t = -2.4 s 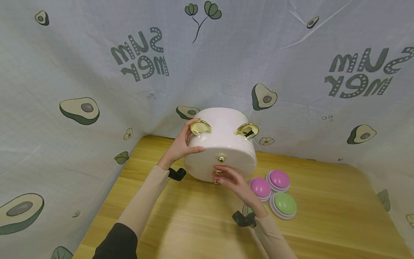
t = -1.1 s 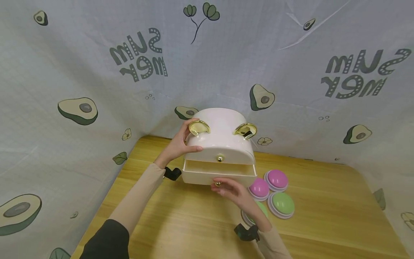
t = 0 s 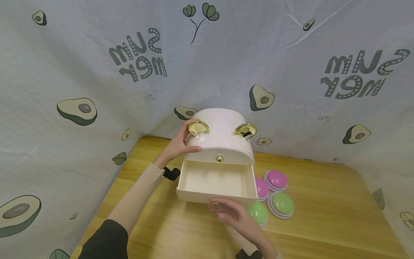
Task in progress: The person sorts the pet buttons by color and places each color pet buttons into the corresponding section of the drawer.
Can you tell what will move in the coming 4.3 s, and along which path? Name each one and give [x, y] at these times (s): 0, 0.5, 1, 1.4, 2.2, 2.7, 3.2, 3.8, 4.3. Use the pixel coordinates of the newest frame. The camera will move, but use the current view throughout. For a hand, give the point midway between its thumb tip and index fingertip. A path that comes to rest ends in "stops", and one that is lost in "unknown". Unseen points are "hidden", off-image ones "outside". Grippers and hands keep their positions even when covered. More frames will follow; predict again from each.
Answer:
right hand: [222, 209] [223, 216] [223, 219] [230, 220] [275, 201] [276, 204] [273, 209] [268, 212] [265, 215]

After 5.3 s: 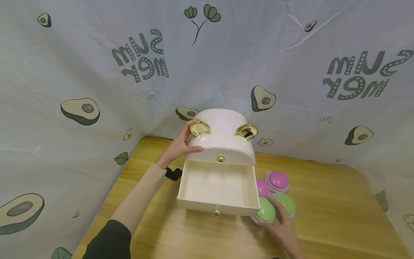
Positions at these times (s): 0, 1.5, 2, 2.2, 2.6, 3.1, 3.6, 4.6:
green pet button: [263, 211] [280, 197] [272, 192] [269, 191] [259, 189] [237, 183] [220, 182] [200, 183]
right hand: [273, 211] [293, 198] [284, 193] [281, 193] [270, 191] [247, 184] [229, 182] [206, 183]

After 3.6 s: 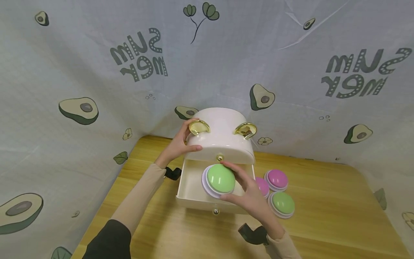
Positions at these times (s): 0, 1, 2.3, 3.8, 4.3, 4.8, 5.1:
green pet button: [219, 181] [200, 181] [198, 190] stops
right hand: [228, 180] [206, 181] [208, 179] [264, 179] [279, 181] [289, 185] [293, 188]

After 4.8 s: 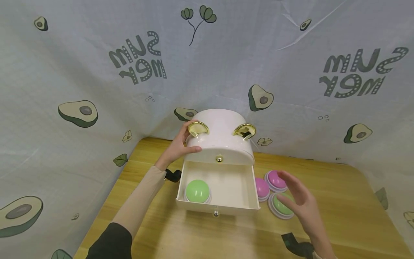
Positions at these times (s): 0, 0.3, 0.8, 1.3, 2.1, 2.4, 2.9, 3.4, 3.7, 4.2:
green pet button: [281, 206] [281, 206] [281, 206] [281, 206] [282, 204] [282, 204] [283, 204] [290, 199] [294, 195] [294, 187]
right hand: [288, 185] [293, 188] [296, 195] [297, 200] [295, 203] [294, 203] [293, 204] [302, 198] [307, 193] [308, 187]

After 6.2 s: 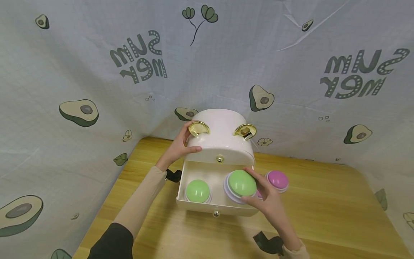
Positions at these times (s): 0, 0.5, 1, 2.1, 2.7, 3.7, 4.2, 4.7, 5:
green pet button: [241, 185] [232, 186] [226, 191] stops
right hand: [252, 184] [243, 185] [242, 184] [251, 194] [233, 225] [223, 228] [222, 222] [224, 215] [223, 205]

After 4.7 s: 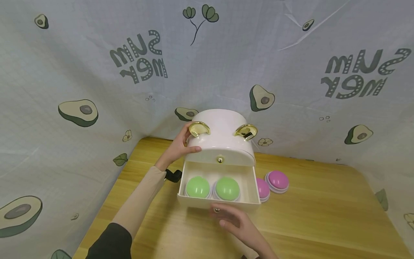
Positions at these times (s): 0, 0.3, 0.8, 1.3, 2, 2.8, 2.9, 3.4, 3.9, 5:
white drawer with gold knob: [219, 186] [218, 183] [220, 179] [220, 175] [219, 172] stops
right hand: [224, 215] [223, 206] [225, 196] [224, 186] [222, 179] [223, 175] [223, 175] [222, 176] [228, 179] [221, 187]

